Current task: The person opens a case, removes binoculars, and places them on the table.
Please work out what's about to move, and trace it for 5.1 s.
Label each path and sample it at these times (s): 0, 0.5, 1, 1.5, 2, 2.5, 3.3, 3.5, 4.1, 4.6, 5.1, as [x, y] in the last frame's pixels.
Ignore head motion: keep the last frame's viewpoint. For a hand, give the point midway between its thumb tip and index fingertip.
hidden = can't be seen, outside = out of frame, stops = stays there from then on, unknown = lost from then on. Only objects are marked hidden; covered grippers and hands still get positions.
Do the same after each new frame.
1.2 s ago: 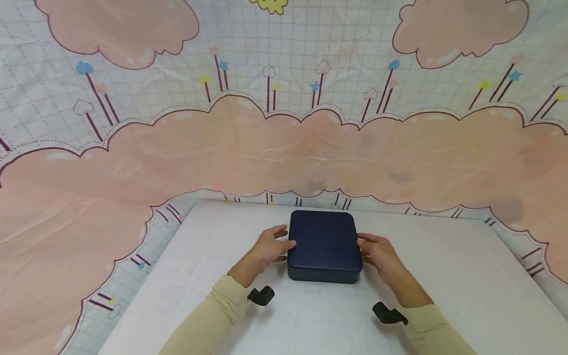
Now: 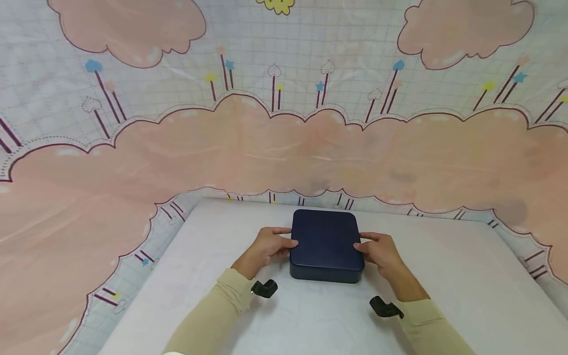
navy square case lid: [327, 239] [327, 239] [326, 239] [324, 233] [320, 230] [311, 227] [300, 224] [297, 223] [287, 225] [281, 224] [274, 223]
left hand: [288, 237] [289, 238] [290, 237] [286, 229] [280, 226] [271, 224] [260, 221] [257, 219] [247, 221] [242, 220] [235, 219]
right hand: [350, 240] [351, 240] [351, 240] [349, 234] [345, 230] [338, 227] [327, 224] [325, 223] [315, 225] [309, 223] [303, 223]

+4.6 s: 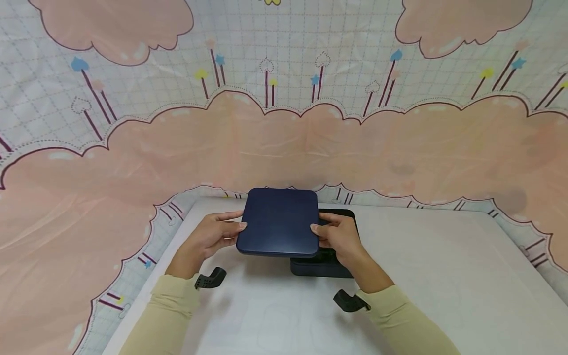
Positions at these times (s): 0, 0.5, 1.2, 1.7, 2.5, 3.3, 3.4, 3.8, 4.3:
navy square case lid: [280, 222] [273, 222] [263, 223] [256, 225] [246, 227] [239, 230] [238, 231] [237, 233] [235, 235]
left hand: [240, 220] [233, 219] [224, 221] [217, 222] [206, 225] [200, 229] [200, 230] [198, 231] [197, 235]
right hand: [308, 220] [302, 220] [291, 223] [286, 224] [276, 229] [266, 233] [266, 233] [264, 235] [262, 238]

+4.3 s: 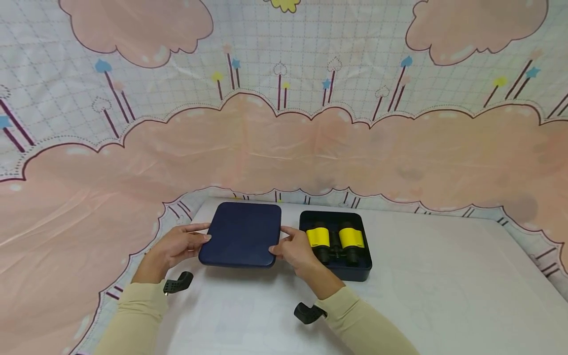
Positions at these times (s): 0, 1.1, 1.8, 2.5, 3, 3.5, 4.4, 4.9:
navy square case lid: [243, 234] [238, 242] [235, 246] [235, 251] [236, 252] stops
left hand: [206, 232] [203, 240] [201, 244] [203, 248] [203, 250] unknown
right hand: [270, 237] [265, 246] [262, 250] [263, 253] [263, 255] [261, 256] [266, 239] [290, 230]

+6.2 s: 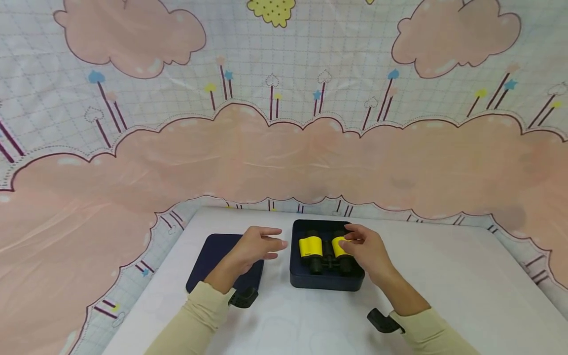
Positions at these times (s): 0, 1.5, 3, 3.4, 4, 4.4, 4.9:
yellow and black binoculars: [328, 251] [328, 251] [326, 251] [326, 251] [328, 246] [331, 242] [342, 239]
left hand: [280, 238] [288, 253] stops
right hand: [337, 235] [317, 253] [317, 256] [316, 256] [318, 251] [320, 246] [332, 242]

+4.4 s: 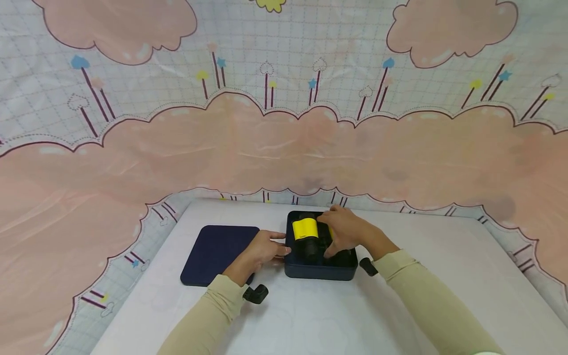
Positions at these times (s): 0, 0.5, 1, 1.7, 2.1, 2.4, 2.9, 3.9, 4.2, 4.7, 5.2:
yellow and black binoculars: [324, 234] [335, 231] [348, 230] [367, 229] [379, 229] [388, 229] [396, 232] [407, 239] [406, 241] [403, 243] [401, 246]
right hand: [314, 238] [325, 234] [338, 233] [357, 234] [367, 234] [376, 235] [385, 237] [396, 244] [396, 247] [393, 250] [391, 251]

